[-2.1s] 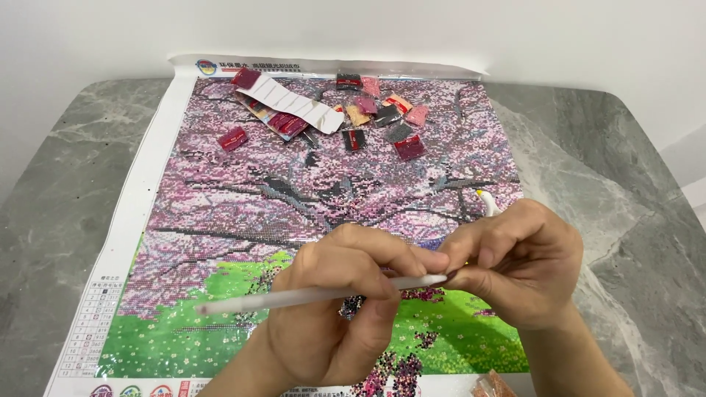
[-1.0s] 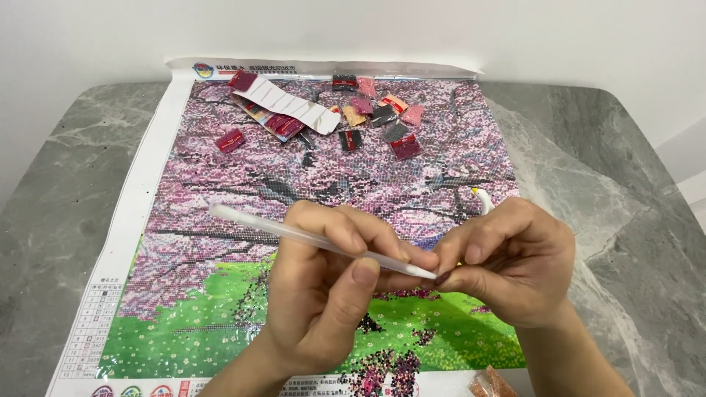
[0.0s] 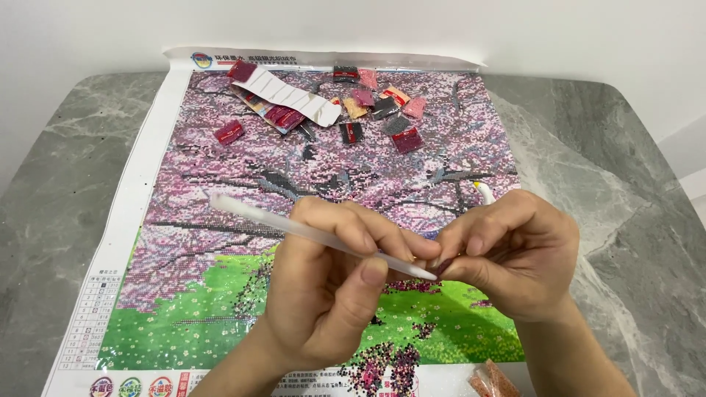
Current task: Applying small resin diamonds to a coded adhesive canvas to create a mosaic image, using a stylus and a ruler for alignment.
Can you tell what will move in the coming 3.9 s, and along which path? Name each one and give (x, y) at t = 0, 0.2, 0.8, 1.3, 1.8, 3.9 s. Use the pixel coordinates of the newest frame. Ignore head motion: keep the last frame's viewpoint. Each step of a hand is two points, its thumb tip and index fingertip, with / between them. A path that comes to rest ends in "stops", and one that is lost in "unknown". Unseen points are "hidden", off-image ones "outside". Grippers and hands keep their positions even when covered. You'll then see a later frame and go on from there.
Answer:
translucent white stylus pen: (323, 238) (327, 223) (346, 216) (346, 216) (346, 214) (287, 312)
left hand: (378, 267)/(367, 247) (371, 248)/(360, 229) (374, 229)/(362, 218) (374, 226)/(360, 215) (371, 222)/(360, 213) (326, 319)/(312, 298)
right hand: (445, 274)/(475, 246) (447, 273)/(476, 245) (459, 260)/(490, 251) (455, 265)/(483, 261) (448, 259)/(470, 261) unknown

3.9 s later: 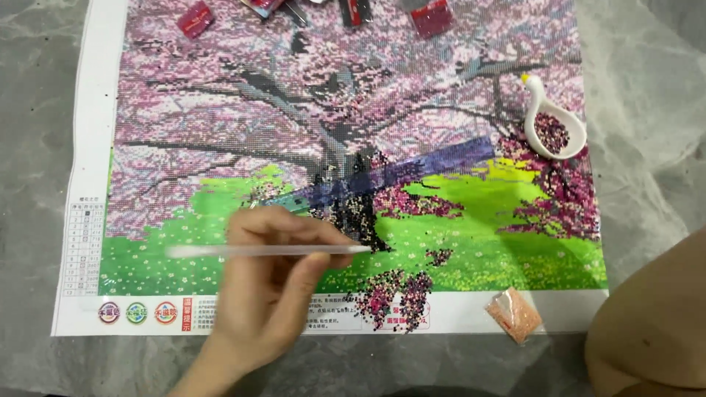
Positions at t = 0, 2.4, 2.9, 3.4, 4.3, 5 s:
translucent white stylus pen: (268, 250) (429, 202) (268, 234) (294, 275) (334, 292) (338, 292)
left hand: (319, 257)/(299, 232) (447, 227)/(449, 213) (312, 250)/(301, 232) (325, 277)/(322, 263) (345, 289)/(347, 287) (352, 289)/(350, 290)

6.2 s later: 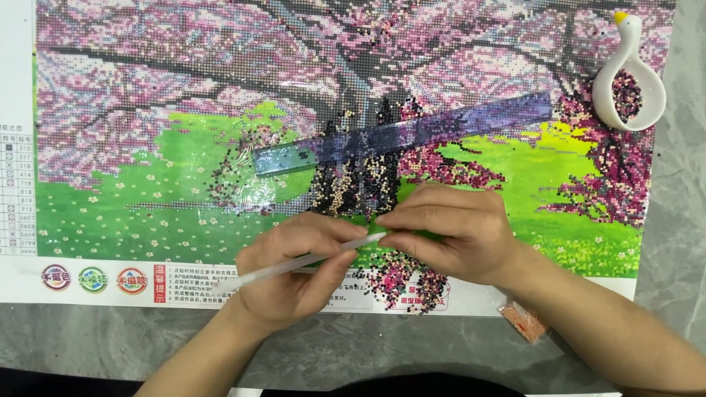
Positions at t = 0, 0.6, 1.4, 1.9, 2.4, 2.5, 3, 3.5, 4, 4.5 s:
translucent white stylus pen: (301, 261) (304, 262) (295, 239) (300, 238) (296, 233) (288, 232) (300, 244) (325, 250) (290, 233) (277, 231)
left hand: (352, 256)/(338, 249) (353, 256)/(340, 251) (346, 253)/(327, 234) (348, 254)/(334, 234) (343, 252)/(325, 232) (337, 248)/(316, 229) (342, 242)/(338, 231) (358, 241)/(355, 240) (333, 233)/(325, 227) (325, 233)/(312, 223)
right hand: (382, 245)/(381, 219) (387, 241)/(381, 223) (389, 261)/(383, 244) (392, 260)/(382, 245) (388, 261)/(383, 244) (391, 255)/(387, 236) (419, 178)/(426, 171) (412, 178)/(420, 167) stops

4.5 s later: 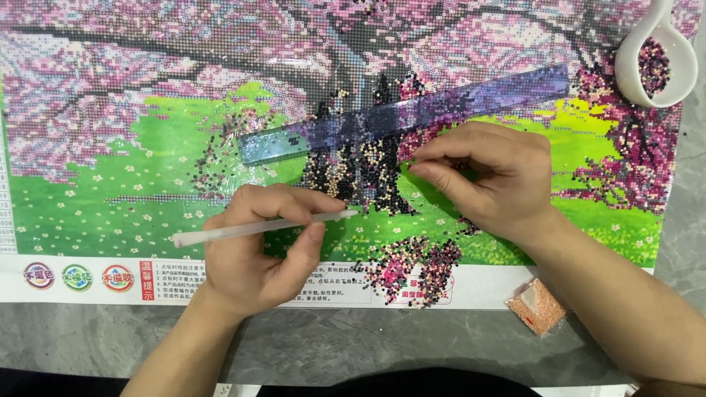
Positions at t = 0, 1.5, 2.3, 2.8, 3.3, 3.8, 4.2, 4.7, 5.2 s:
translucent white stylus pen: (265, 226) (422, 96) (380, 54) (416, 88) (423, 90) (425, 90) (407, 61) (424, 74) (422, 73)
left hand: (317, 227)/(303, 216) (459, 123)/(454, 97) (434, 76)/(422, 47) (453, 108)/(453, 90) (451, 111)/(452, 90) (449, 112)/(451, 90) (446, 94)/(436, 69) (451, 104)/(446, 78) (449, 104)/(444, 80)
right hand: (411, 167)/(419, 157) (509, 63)/(516, 52) (497, 77)/(507, 69) (499, 73)/(509, 66) (500, 73)/(508, 64) (497, 73)/(505, 68) (502, 86)/(482, 91) (504, 101)/(477, 104) (492, 109)/(468, 115)

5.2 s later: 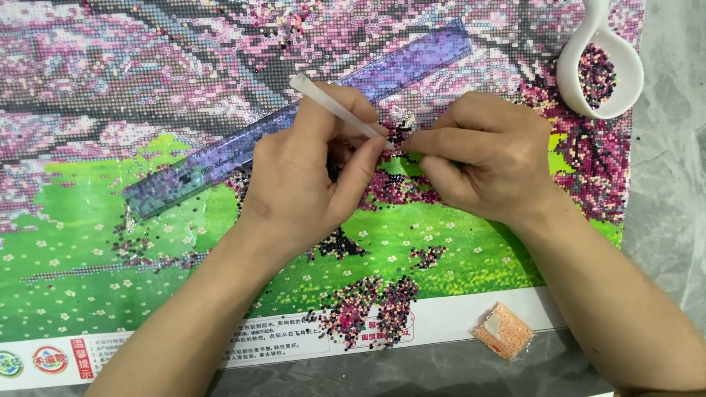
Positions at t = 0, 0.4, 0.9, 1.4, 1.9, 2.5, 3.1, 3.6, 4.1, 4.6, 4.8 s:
translucent white stylus pen: (343, 114) (348, 119) (350, 120) (325, 104) (316, 100) (309, 102) (305, 102) (339, 114) (346, 117) stops
left hand: (378, 143)/(367, 119) (382, 148)/(373, 125) (380, 147)/(374, 126) (370, 134)/(354, 109) (365, 128)/(346, 105) (357, 131)/(343, 105) (356, 135)/(341, 107) (378, 143)/(368, 121) stops

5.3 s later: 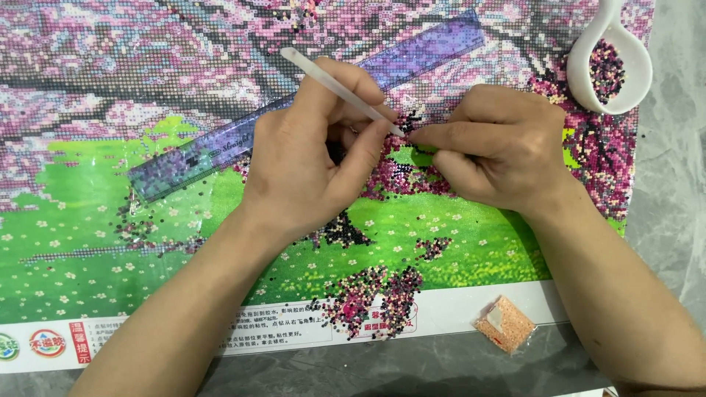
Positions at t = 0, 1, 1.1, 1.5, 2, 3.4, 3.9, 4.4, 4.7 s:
translucent white stylus pen: (343, 93) (356, 102) (355, 102) (337, 91) (322, 81) (330, 84) (338, 86) (340, 84) (332, 71)
left hand: (386, 121)/(372, 100) (390, 130)/(381, 111) (390, 130)/(381, 111) (381, 118)/(368, 99) (374, 108)/(354, 90) (378, 112)/(362, 94) (385, 118)/(370, 97) (394, 114)/(381, 94) (384, 110)/(378, 79)
right hand: (446, 130)/(414, 137) (437, 132)/(412, 141) (436, 132)/(410, 142) (428, 135)/(408, 140) (428, 136)/(409, 140) (440, 130)/(409, 136) (466, 99)/(440, 95) (477, 70)/(479, 59) (461, 81)/(461, 76)

